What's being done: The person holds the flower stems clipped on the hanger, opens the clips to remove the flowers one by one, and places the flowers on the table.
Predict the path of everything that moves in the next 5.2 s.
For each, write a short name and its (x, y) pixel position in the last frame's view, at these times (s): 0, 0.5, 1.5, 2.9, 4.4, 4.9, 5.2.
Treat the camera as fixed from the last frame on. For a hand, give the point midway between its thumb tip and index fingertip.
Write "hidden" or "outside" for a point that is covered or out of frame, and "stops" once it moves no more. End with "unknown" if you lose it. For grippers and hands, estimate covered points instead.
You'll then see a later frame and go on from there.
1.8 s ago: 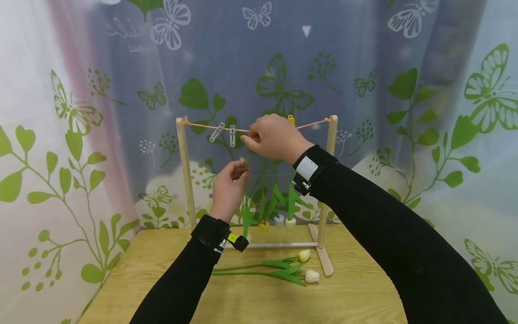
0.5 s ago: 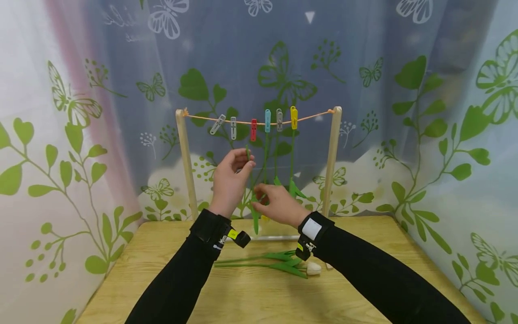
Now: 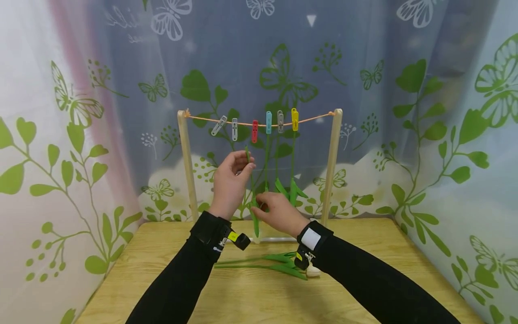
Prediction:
white tulip: (254, 202) (258, 200) (264, 195) (273, 190) (274, 198) (273, 202) (272, 204)
left hand: (253, 160) (247, 163) (236, 174) (237, 191) (237, 201) (237, 203) (237, 206)
right hand: (253, 207) (258, 205) (270, 201) (279, 189) (279, 197) (278, 200) (277, 202)

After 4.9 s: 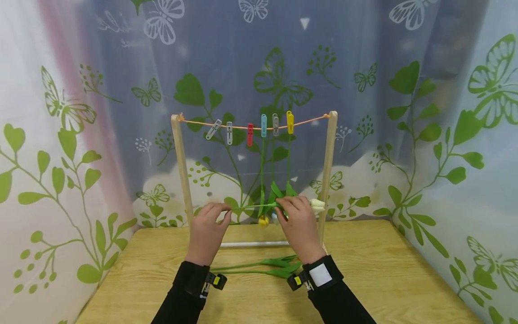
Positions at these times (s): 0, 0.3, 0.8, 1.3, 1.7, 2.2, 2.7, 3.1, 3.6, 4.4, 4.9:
white tulip: (270, 205) (269, 208) (269, 213) (269, 216) (269, 217) (270, 217) (270, 221) (269, 222) (267, 226) (266, 235) (265, 240)
left hand: (233, 207) (233, 210) (234, 214) (233, 217) (234, 218) (235, 220) (235, 221) (234, 224) (232, 227) (234, 234) (234, 237)
right hand: (275, 203) (274, 205) (275, 210) (274, 213) (274, 214) (275, 215) (275, 218) (274, 219) (272, 223) (271, 230) (270, 235)

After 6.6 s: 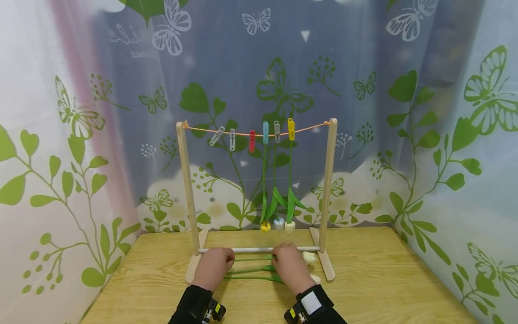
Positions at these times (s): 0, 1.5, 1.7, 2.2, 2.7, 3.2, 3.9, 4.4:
left hand: (236, 256) (235, 266) (235, 266) (234, 264) (237, 264) (238, 261) (247, 226) (263, 175)

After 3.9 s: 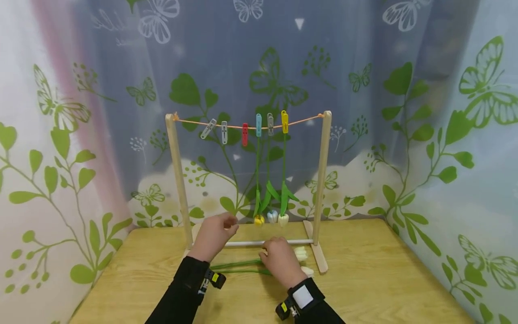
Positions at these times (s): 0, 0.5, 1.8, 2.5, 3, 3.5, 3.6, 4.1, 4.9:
left hand: (240, 221) (256, 170) (262, 144) (261, 148) stops
right hand: (262, 248) (262, 248) (262, 251) (261, 250) (261, 245) (264, 211) (265, 202) (264, 157) (257, 126)

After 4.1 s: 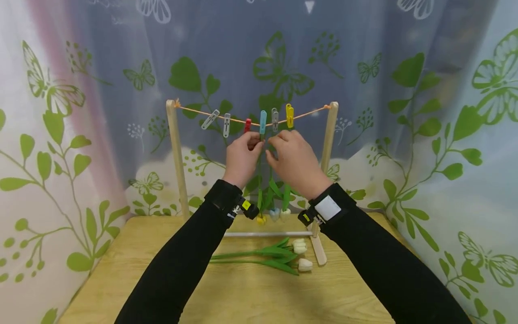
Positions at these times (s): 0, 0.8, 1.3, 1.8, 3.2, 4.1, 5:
yellow tulip: (261, 183) (259, 183) (260, 184) (260, 184) (256, 193) (254, 193) (255, 188)
left hand: (264, 141) (264, 141) (265, 142) (265, 143) (262, 151) stops
right hand: (268, 150) (261, 117) (262, 121) (261, 122) (262, 129) (271, 150) (254, 196)

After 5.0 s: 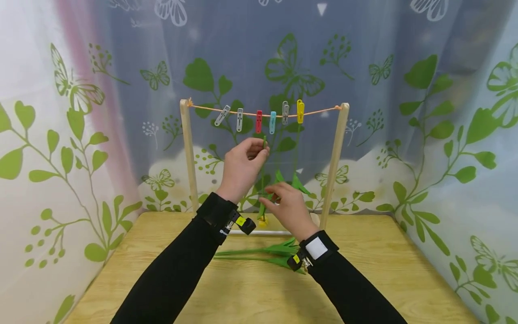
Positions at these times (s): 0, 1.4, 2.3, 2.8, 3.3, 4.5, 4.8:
yellow tulip: (263, 186) (270, 187) (273, 178) (276, 174) (276, 175) (274, 184) (274, 187)
left hand: (268, 149) (250, 149) (237, 160) (237, 168) (234, 171) (233, 182) (233, 185)
right hand: (262, 195) (275, 199) (290, 184) (292, 175) (289, 175) (286, 182) (286, 185)

